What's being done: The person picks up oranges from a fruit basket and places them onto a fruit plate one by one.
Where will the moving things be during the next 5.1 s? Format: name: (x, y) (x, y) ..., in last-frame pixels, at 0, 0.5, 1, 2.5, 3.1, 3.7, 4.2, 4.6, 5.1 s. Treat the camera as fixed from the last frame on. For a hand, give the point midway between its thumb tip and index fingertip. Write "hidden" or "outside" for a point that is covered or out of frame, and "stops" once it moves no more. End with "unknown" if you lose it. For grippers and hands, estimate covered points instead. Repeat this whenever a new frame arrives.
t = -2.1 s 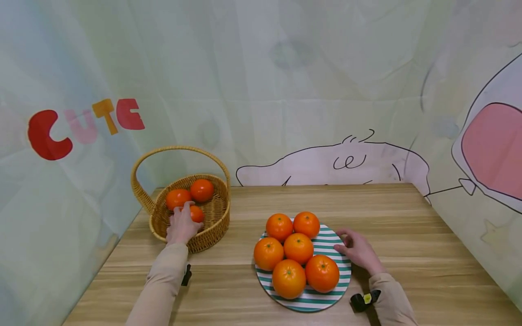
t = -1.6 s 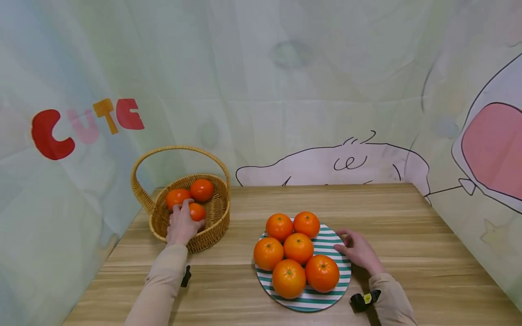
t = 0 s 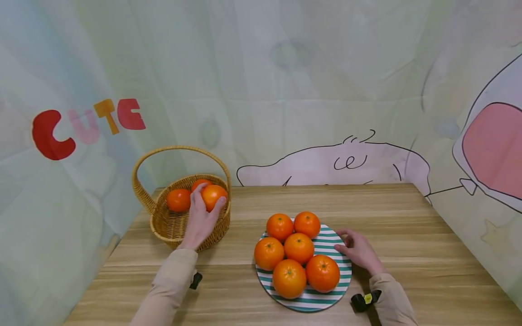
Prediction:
orange: (214, 197) (242, 201) (282, 205) (333, 233) (334, 238) (332, 240) stops
left hand: (207, 190) (236, 192) (279, 201) (330, 237) (332, 241) (332, 241) stops
right hand: (324, 239) (327, 238) (329, 242) (332, 244) stops

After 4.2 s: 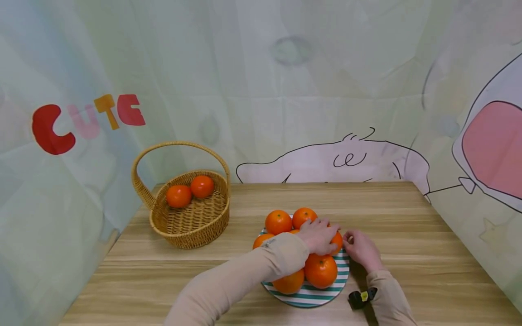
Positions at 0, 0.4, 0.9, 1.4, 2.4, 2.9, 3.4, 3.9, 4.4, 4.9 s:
left hand: (328, 237) (327, 237) (327, 236) (326, 235) (325, 233) (311, 222) (281, 204) (239, 188) (216, 188) (197, 192)

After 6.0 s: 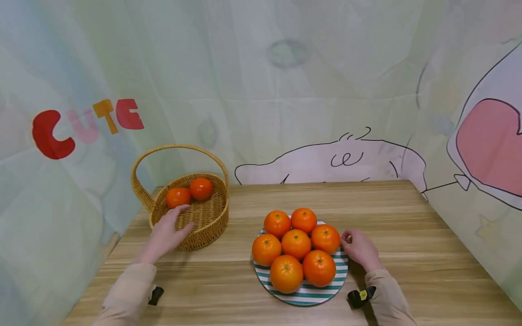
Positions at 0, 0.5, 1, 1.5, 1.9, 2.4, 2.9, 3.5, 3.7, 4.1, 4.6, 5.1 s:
orange: (179, 198) (179, 198) (179, 198) (179, 198) (179, 198) (179, 198) (179, 198) (179, 198) (179, 198) (179, 200) (184, 205) (188, 217)
left hand: (184, 214) (190, 222) (191, 224) (191, 225) (191, 226) (193, 230) (193, 230) (188, 206) (182, 200) (176, 200) (176, 203) (186, 213)

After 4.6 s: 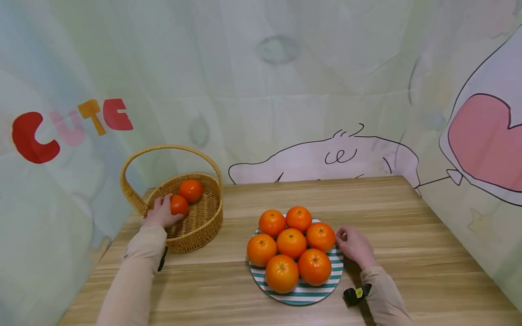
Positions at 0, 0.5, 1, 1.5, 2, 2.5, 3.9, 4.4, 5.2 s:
orange: (177, 206) (181, 219) (178, 209) (202, 202) (228, 203) (251, 205) (287, 213) stops
left hand: (169, 205) (179, 215) (176, 201) (198, 195) (221, 200) (247, 202) (281, 209) stops

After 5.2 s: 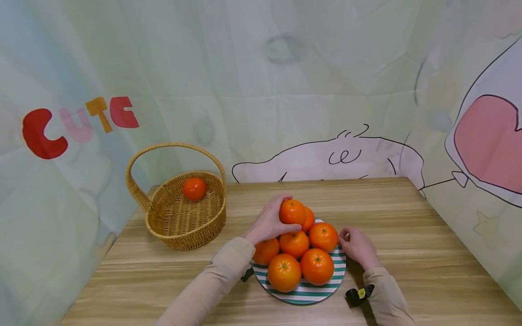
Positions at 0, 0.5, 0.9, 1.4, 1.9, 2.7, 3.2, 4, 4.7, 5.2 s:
orange: (194, 188) (194, 188) (194, 188) (194, 188) (196, 189) (194, 189) (192, 189) (195, 190) (198, 199) (204, 199)
left hand: (287, 209) (287, 209) (281, 205) (204, 173) (194, 189) (195, 191) (198, 195) (195, 190) (193, 192) (199, 192)

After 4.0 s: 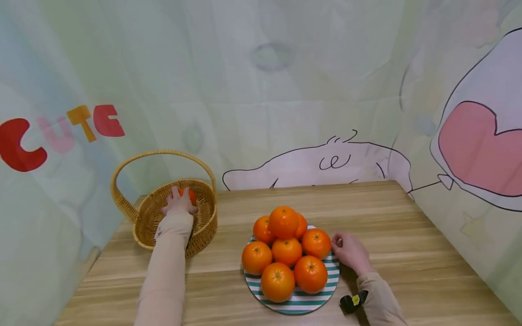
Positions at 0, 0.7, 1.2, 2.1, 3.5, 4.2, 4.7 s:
orange: (184, 198) (188, 208) (194, 208) (206, 211) (281, 247) (290, 253) (290, 254)
left hand: (185, 198) (183, 201) (188, 200) (204, 207) (276, 240) (284, 246) (285, 247)

